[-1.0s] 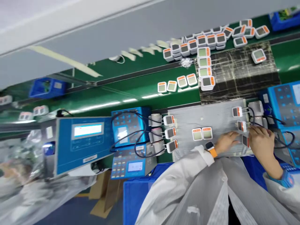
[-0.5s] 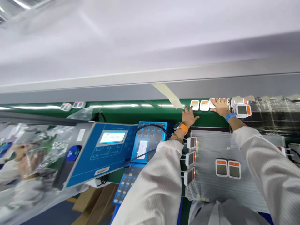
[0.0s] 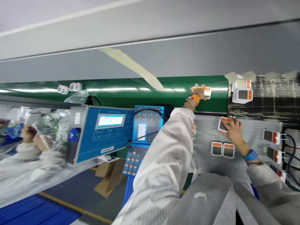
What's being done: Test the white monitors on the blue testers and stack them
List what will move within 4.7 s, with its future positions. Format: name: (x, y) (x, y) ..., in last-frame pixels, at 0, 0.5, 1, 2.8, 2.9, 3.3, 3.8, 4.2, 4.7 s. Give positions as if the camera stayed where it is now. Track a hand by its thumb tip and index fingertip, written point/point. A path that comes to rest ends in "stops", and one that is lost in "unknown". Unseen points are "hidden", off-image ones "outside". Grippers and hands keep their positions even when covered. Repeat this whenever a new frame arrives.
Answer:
white monitor with orange trim: (197, 91) (211, 135) (211, 133) (211, 133) (211, 133) (210, 133) (192, 125) stops
white monitor with orange trim: (207, 93) (222, 134) stops
white monitor with orange trim: (224, 124) (231, 139) stops
white monitor with orange trim: (234, 126) (245, 142) stops
white monitor with orange trim: (193, 127) (193, 127) (189, 127) (289, 88) (296, 83) (291, 84) hidden hidden hidden
left hand: (207, 101)/(205, 89) (208, 139)/(205, 126) (183, 129)/(187, 125) (183, 139)/(183, 134) (180, 137)/(181, 132) (183, 124)/(187, 120) (186, 123)/(188, 123) stops
right hand: (220, 130)/(220, 120) (228, 141)/(227, 130) (191, 132)/(188, 121) (278, 87)/(291, 90) (271, 91)/(281, 90) (209, 140)/(209, 130) (192, 120)/(189, 124) stops

